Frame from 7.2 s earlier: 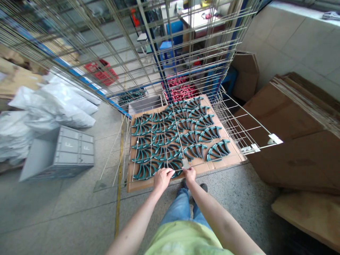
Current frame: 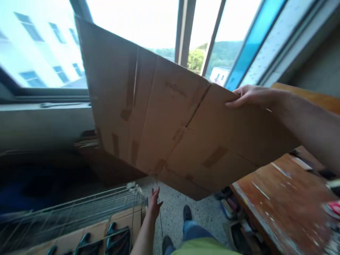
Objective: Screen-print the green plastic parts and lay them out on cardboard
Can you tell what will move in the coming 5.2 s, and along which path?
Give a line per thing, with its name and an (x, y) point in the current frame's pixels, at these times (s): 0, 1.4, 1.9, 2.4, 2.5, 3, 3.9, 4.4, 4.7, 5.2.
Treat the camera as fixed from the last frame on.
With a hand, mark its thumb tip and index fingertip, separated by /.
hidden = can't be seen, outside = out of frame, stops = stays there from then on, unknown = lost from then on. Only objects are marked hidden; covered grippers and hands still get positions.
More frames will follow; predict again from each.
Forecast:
large flattened cardboard sheet: (173, 124) (219, 153) (284, 178) stops
left hand: (158, 187)/(156, 186) (227, 190)/(224, 189) unknown
right hand: (240, 95)/(239, 104) (264, 249)/(264, 230) outside unknown

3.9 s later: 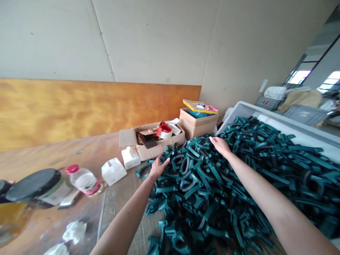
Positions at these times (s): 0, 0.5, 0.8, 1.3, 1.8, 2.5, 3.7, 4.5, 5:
bunch of green plastic parts: (191, 188) (188, 183) (189, 184) (188, 188) (179, 229) outside hidden hidden hidden
left hand: (169, 159)/(162, 156) (170, 159)/(163, 154) (172, 162)/(165, 155) (174, 166)/(166, 155) (168, 193)/(169, 180) outside/(157, 242) unknown
right hand: (211, 138)/(210, 141) (200, 141)/(203, 145) (198, 146)/(200, 151) (188, 152)/(195, 154) (177, 177)/(185, 178) (168, 235)/(174, 223) unknown

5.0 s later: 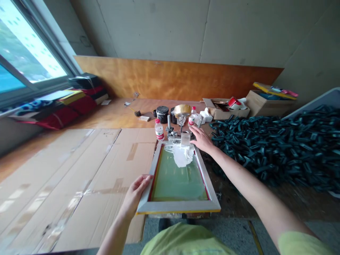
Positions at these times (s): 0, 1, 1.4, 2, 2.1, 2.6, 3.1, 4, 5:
yellow-edged screen-printing frame: (180, 177) (179, 177) (179, 176) (178, 177) (178, 177) (179, 178) (179, 178) (180, 131) (173, 129)
small ink squeegee: (185, 139) (187, 144) (186, 143) (185, 146) (186, 147) (187, 160) (186, 162) hidden hidden
green plastic handle part: hidden hidden hidden hidden hidden hidden hidden (186, 164) (137, 188)
left hand: (149, 178)/(151, 180) (150, 180)/(153, 180) (150, 180)/(153, 180) (154, 187)/(151, 178) (154, 186)/(152, 178) (154, 186)/(153, 180) (154, 186)/(153, 181) (138, 132)/(147, 131) (142, 162)/(143, 168)
right hand: (192, 141)/(190, 130) (188, 146)/(188, 144) (187, 146)/(188, 143) (186, 148)/(187, 145) (186, 149)/(187, 146) (190, 163)/(187, 165) (186, 165)/(185, 165) (190, 166)/(189, 161) (202, 167)/(200, 164)

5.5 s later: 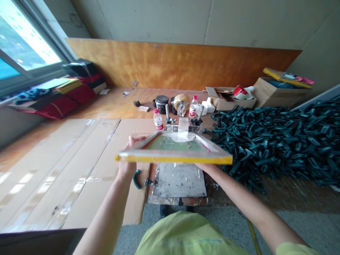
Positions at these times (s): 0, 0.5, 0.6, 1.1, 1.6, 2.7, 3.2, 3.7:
yellow-edged screen-printing frame: (175, 147) (176, 168) (177, 168) (176, 169) (175, 166) (173, 119) (173, 119) (175, 163)
small ink squeegee: (183, 125) (182, 140) (180, 147) (179, 154) (179, 126) stops
green plastic handle part: hidden hidden hidden hidden hidden (214, 156) (187, 155) hidden
left hand: (132, 140)/(144, 142) (153, 169)/(151, 164) (152, 169)/(152, 165) (152, 169)/(153, 167) (143, 158)/(149, 156) (129, 182)/(129, 191) (135, 137)/(140, 137) (139, 152)/(148, 153)
right hand: (193, 152)/(191, 152) (182, 144)/(181, 142) (183, 149)/(181, 149) (185, 156)/(182, 158) (187, 129)/(186, 117) (216, 155)/(211, 154) (191, 156)/(187, 152) (201, 146)/(196, 144)

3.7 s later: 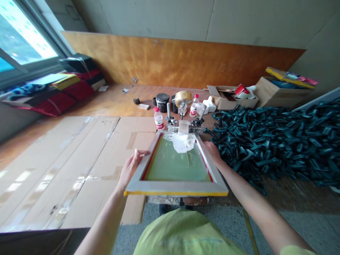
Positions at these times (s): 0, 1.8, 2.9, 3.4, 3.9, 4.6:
yellow-edged screen-printing frame: (177, 163) (181, 137) (177, 120) (179, 123) (182, 141) (181, 156)
green plastic handle part: hidden (186, 154) hidden hidden hidden (118, 184)
green plastic handle part: hidden hidden (205, 153) (183, 153) hidden hidden
left hand: (140, 152)/(149, 153) (138, 129)/(147, 131) unknown
right hand: (202, 146)/(198, 143) (197, 142)/(197, 141) (207, 157)/(205, 154) (186, 158)/(182, 155) (178, 163)/(179, 155) unknown

